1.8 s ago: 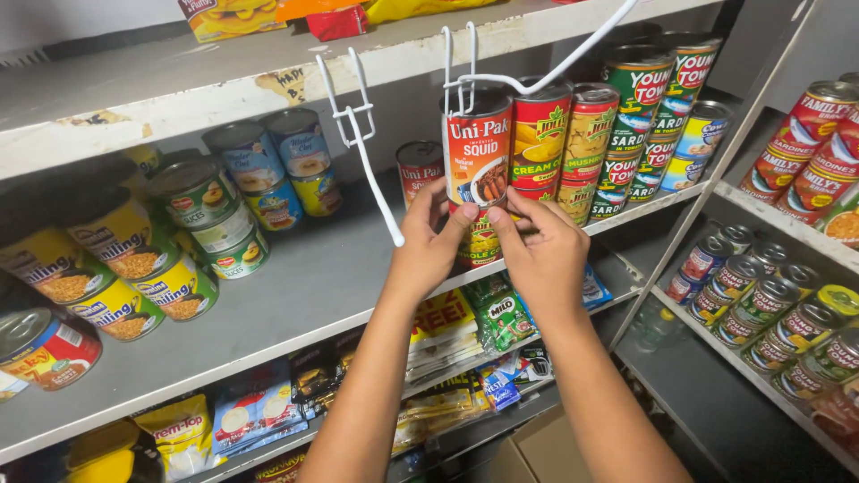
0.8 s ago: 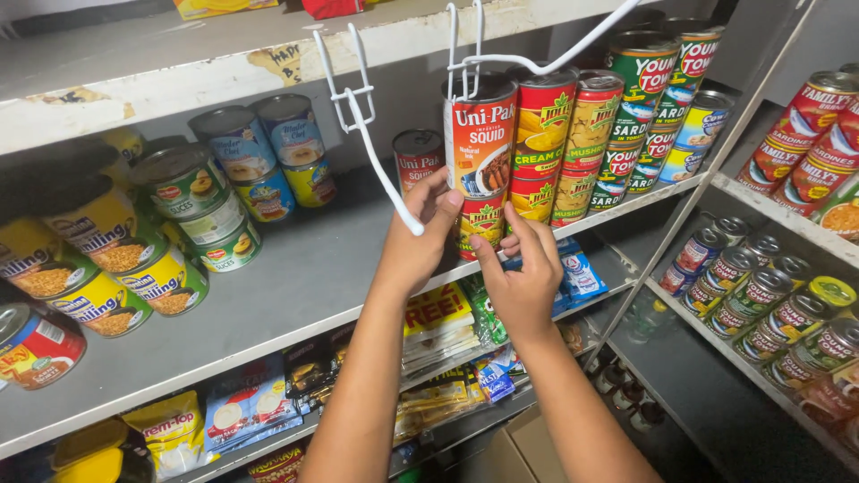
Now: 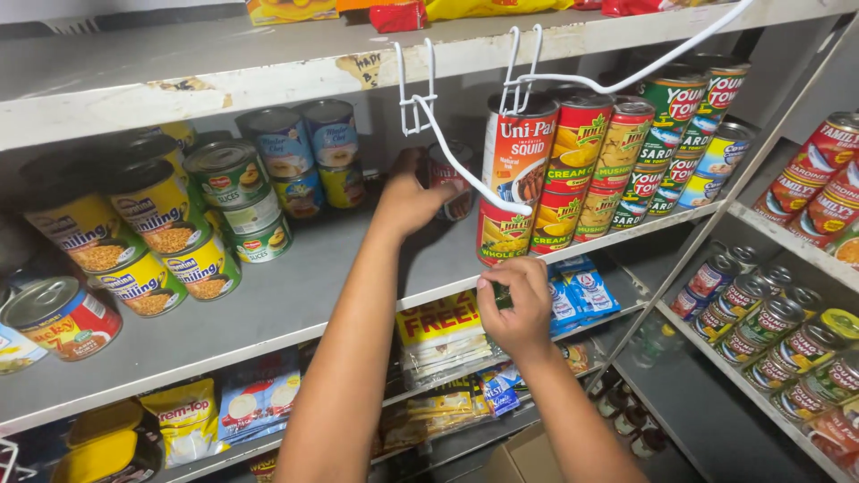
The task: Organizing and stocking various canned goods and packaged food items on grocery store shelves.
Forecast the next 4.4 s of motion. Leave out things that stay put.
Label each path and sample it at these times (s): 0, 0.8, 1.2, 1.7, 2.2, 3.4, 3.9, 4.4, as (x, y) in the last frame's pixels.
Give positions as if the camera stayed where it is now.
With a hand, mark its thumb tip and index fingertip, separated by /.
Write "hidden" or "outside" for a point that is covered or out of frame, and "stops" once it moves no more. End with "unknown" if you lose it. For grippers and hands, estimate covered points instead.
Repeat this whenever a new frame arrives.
Uni-Pak squid can: (519, 152) (519, 152) (519, 152) (512, 151) (487, 140) (508, 117) (507, 118) (453, 173)
Uni-Pak squid can: (451, 181) (452, 182) (446, 187) (423, 188) stops
Jolly whole corn can: (505, 231) (505, 231) (505, 231) (513, 239) (493, 219) (522, 191) (520, 195) (518, 178)
left hand: (457, 187)/(426, 153) (459, 198)/(433, 161) (451, 208)/(435, 179) (532, 194)/(455, 145) (502, 190)/(478, 161) (517, 154)/(505, 152) (517, 161)/(496, 152) (442, 221)/(404, 171)
right hand: (485, 279)/(489, 274) (477, 293)/(479, 273) (503, 261)/(531, 236) (503, 257)/(530, 232) (488, 244)/(510, 222) (472, 252)/(491, 237) (474, 247)/(489, 225) (455, 255)/(495, 212)

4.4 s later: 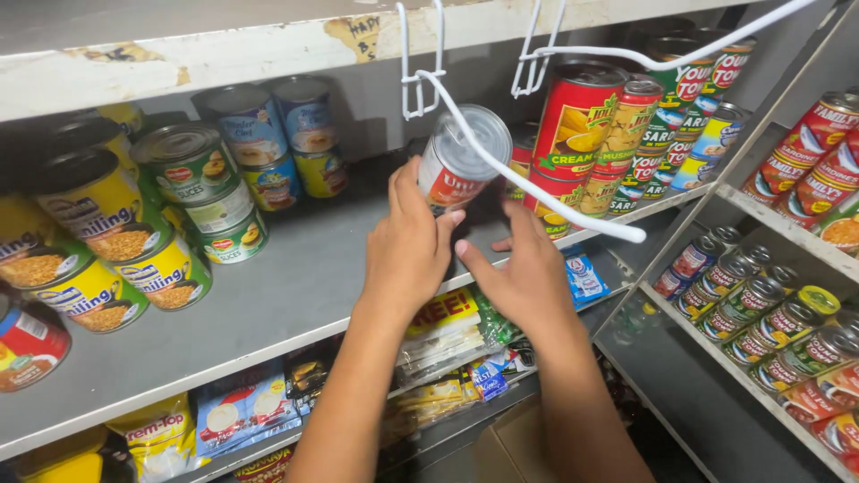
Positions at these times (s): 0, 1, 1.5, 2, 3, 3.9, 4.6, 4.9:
Uni-Pak squid can: (462, 158) (386, 208) (379, 195) (376, 210) stops
Jolly whole corn can: (521, 161) (521, 161) (521, 161) (521, 161) (521, 161) (538, 157) (566, 153) (585, 164)
stack of two Jolly cream corn cans: (568, 154) (568, 154) (568, 154) (568, 154) (478, 174) (461, 167) stops
left hand: (453, 212)/(412, 155) (395, 257)/(326, 189) (361, 239)/(343, 183) (462, 236)/(432, 172) (478, 195)/(430, 156) (540, 182)/(520, 158) (559, 179)/(544, 149) (555, 202)/(542, 152)
right hand: (463, 248)/(506, 202) (403, 228)/(440, 187) (404, 205)/(435, 141) (518, 214)/(578, 183) (452, 220)/(487, 202) (560, 247)/(568, 239) (557, 249)/(565, 237) (563, 253)/(576, 245)

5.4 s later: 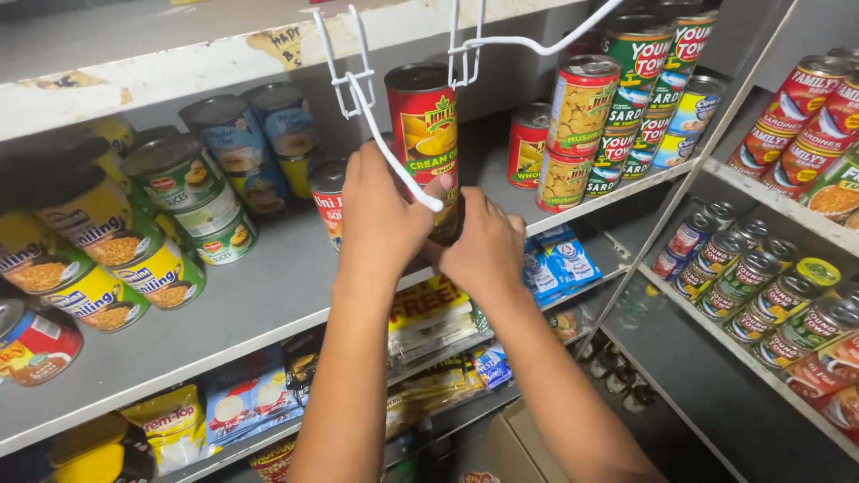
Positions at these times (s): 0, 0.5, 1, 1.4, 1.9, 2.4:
stack of two Jolly cream corn cans: (428, 161) (488, 150) (532, 133) (531, 138) (492, 152) (492, 152)
left hand: (439, 180)/(389, 151) (495, 176)/(455, 145) (525, 180)/(502, 156) (518, 184)/(504, 156) (357, 219)/(317, 185) (347, 232)/(302, 195)
right hand: (416, 238)/(457, 196) (475, 222)/(504, 191) (514, 205)/(559, 178) (510, 209)/(555, 186) (433, 254)/(456, 221) (367, 194)/(391, 160)

